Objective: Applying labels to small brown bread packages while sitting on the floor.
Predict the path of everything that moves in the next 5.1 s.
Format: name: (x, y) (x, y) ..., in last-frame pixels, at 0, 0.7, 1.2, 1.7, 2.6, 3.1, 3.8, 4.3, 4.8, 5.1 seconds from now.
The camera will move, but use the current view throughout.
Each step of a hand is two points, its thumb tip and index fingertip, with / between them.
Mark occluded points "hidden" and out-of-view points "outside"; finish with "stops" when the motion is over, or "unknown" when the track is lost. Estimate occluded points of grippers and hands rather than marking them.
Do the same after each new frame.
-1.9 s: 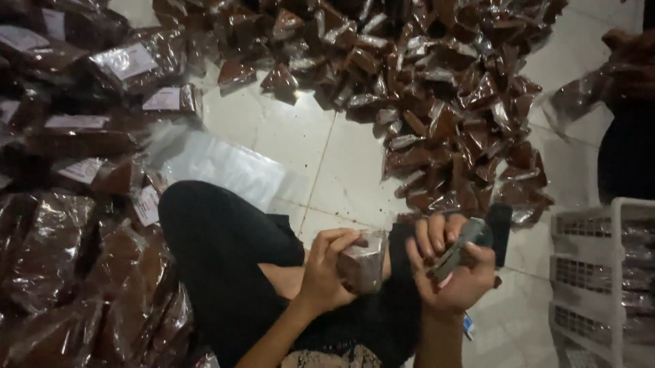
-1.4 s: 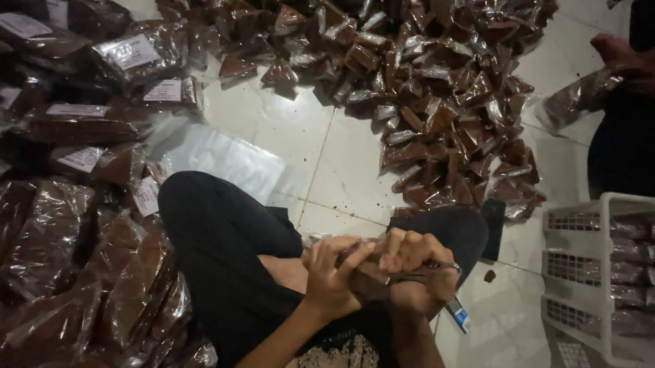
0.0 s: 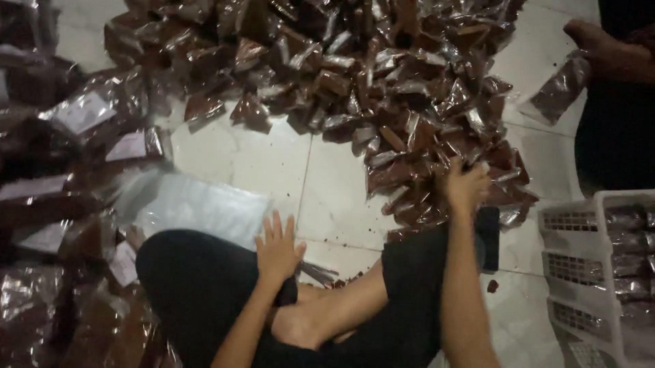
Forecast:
clear plastic bread bag: (210, 208) (218, 208) (212, 213) (200, 211) (176, 220) (175, 220) (157, 235) (228, 221) (234, 207) (234, 207)
wrapped brown bread triangle: hidden hidden hidden hidden (260, 210) (256, 230) hidden hidden hidden hidden
left hand: (301, 246)/(290, 219) (287, 224)/(279, 233) (291, 229)/(282, 231) (265, 217)/(265, 223) (222, 238)/(223, 265) (224, 236)/(223, 261) (217, 254)/(220, 282) (298, 245)/(288, 228) (345, 186)/(355, 176) (305, 182)/(296, 179)
right hand: (451, 163)/(465, 168) (412, 179)/(424, 181) (399, 204)/(420, 212) (344, 216)/(362, 196) (333, 215)/(344, 208) (259, 237)/(273, 219) (271, 226)/(268, 206) (354, 242)/(362, 225) (375, 218)/(382, 212) (315, 248)/(312, 222)

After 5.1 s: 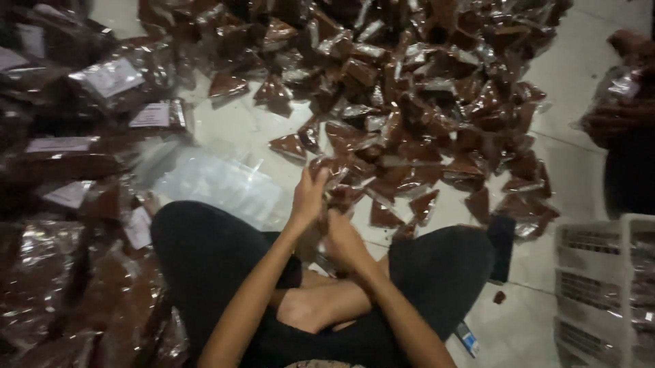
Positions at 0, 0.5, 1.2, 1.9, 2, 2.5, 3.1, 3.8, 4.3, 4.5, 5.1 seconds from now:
clear plastic bread bag: (256, 187) (259, 193) (259, 188) (271, 198) (269, 201) (275, 198) (267, 200) (276, 199) (276, 195) stops
wrapped brown bread triangle: hidden (342, 216) (331, 228) (306, 210) (301, 214) (304, 220) (292, 206) hidden hidden hidden hidden
wrapped brown bread triangle: hidden (353, 191) (353, 191) (353, 191) (353, 191) (359, 196) (336, 232) (316, 218) hidden hidden hidden
wrapped brown bread triangle: hidden hidden hidden (363, 206) (363, 206) (390, 208) (342, 228) hidden hidden hidden hidden
wrapped brown bread triangle: hidden hidden hidden hidden hidden hidden hidden (331, 178) (341, 173) (342, 168) (328, 206)
left hand: (329, 172)/(319, 169) (318, 237)/(312, 228) (310, 223)/(298, 217) (317, 235)/(314, 234) (325, 232)/(316, 230) (357, 206)/(354, 195) (311, 228)/(305, 198) (303, 226)/(306, 203) (327, 195)/(315, 188) (313, 170)/(312, 163) (322, 208)/(318, 207)
right hand: (329, 239)/(329, 213) (327, 222)/(349, 201) (334, 238)/(335, 212) (315, 222)/(323, 215) (332, 219)/(335, 219) (382, 212)/(394, 201) (338, 241)/(338, 224) (319, 229)/(313, 211) (335, 176)/(357, 175) (328, 176)/(352, 173) (320, 215)/(334, 188)

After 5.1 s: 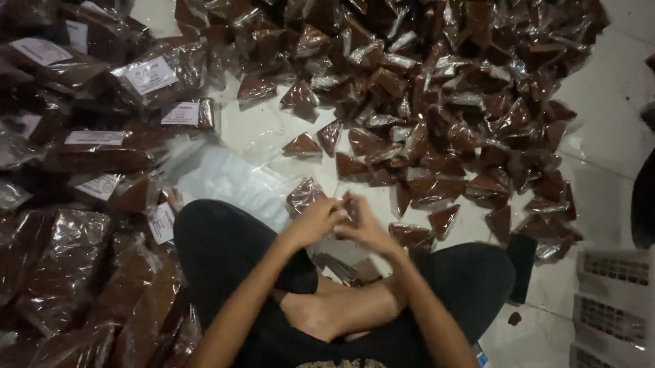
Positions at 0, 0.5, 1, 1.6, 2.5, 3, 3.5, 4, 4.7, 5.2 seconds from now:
clear plastic bread bag: (302, 196) (306, 197) (306, 199) (293, 213) (297, 203) (300, 198) (306, 188) (309, 203) stops
wrapped brown bread triangle: (348, 211) (342, 242) (330, 226) hidden hidden hidden hidden hidden hidden hidden
wrapped brown bread triangle: (302, 146) (302, 146) (302, 146) (295, 147) (358, 216) (329, 214) hidden hidden hidden hidden
wrapped brown bread triangle: (351, 169) (351, 169) (351, 169) (346, 172) (364, 218) (336, 215) hidden hidden hidden hidden
wrapped brown bread triangle: (411, 236) (411, 236) (411, 236) (411, 236) (411, 236) (411, 236) (411, 236) (411, 238) (370, 234) (370, 234)
left hand: (342, 212)/(337, 212) (318, 233)/(319, 218) (332, 230)/(329, 229) (317, 173)/(320, 159) (326, 232)/(319, 198) (332, 240)/(333, 216) (330, 232)/(325, 215) (348, 225)/(339, 202) stops
right hand: (340, 220)/(354, 194) (336, 257)/(331, 228) (336, 228)/(333, 220) (346, 186)/(347, 165) (362, 235)/(367, 212) (337, 234)/(345, 204) (360, 219)/(359, 217) (416, 238)/(429, 229) (495, 285)/(501, 274) (481, 279)/(493, 260)

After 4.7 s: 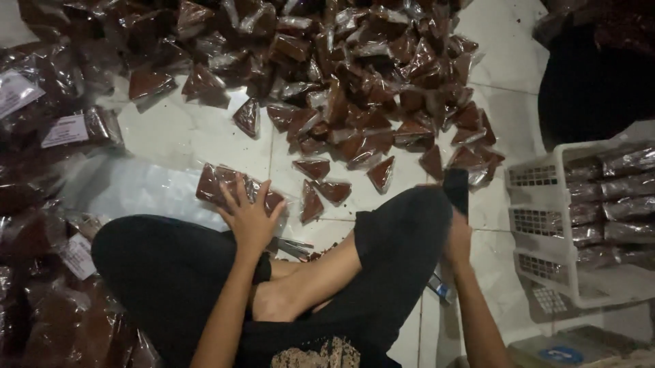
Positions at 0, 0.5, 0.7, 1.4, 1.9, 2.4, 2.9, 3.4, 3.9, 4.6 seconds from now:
right hand: (440, 219)/(444, 207) (430, 216)/(437, 196) (449, 183)/(457, 180) (371, 217)/(377, 196) (365, 212)/(366, 209) (362, 168)/(377, 150) (368, 174)/(383, 162) (363, 171)/(369, 163) (307, 225)/(308, 219) (353, 199)/(355, 189)

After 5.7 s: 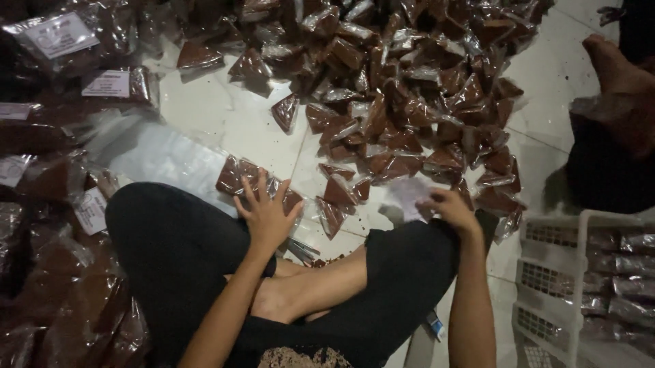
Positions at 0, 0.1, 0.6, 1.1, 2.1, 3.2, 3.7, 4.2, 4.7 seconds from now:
clear plastic bread bag: (260, 187) (258, 186) (257, 187) (255, 193) (257, 183) (250, 183) (250, 181) stops
white paper label: hidden hidden hidden (403, 176) (326, 203) (302, 214) (310, 218) (305, 214) (304, 212)
stack of white paper labels: (408, 196) (381, 201) stops
left hand: (303, 206)/(288, 184) (302, 206)/(287, 185) (300, 206)/(285, 185) (245, 171)/(217, 157) (292, 205)/(282, 178) (293, 216)/(291, 215) (283, 213)/(283, 209) stops
right hand: (422, 202)/(427, 195) (410, 200)/(418, 181) (393, 205)/(403, 192) (418, 184)/(421, 178) (338, 204)/(340, 196) (312, 213)/(312, 205) (326, 219)/(325, 212) (316, 219)/(318, 212) (314, 214)/(319, 211)

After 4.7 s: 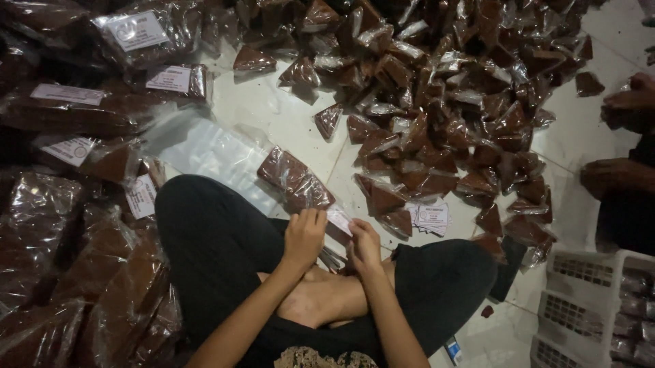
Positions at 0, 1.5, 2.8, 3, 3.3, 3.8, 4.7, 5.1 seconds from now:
clear plastic bread bag: (297, 181) (292, 188) (281, 172) (288, 176) (298, 182) (286, 185) (371, 233) (362, 237)
white paper label: (339, 221) (310, 195) (295, 181) (302, 183) (308, 185) (300, 190) hidden hidden
wrapped brown bread triangle: (381, 196) (370, 188) (355, 206) (330, 224) (338, 209) hidden hidden hidden
left hand: (327, 219)/(322, 218) (313, 196)/(306, 173) (318, 211)/(322, 198) (323, 216)/(318, 212) (331, 219)/(328, 219) (343, 229)/(342, 226) (379, 257)/(381, 229) (368, 244)/(370, 227)
right hand: (350, 224)/(353, 221) (354, 201)/(362, 191) (345, 223)/(355, 195) (323, 235)/(320, 217) (341, 207)/(341, 205) (333, 219)/(334, 204) (461, 217)/(446, 204) (414, 243)/(433, 225)

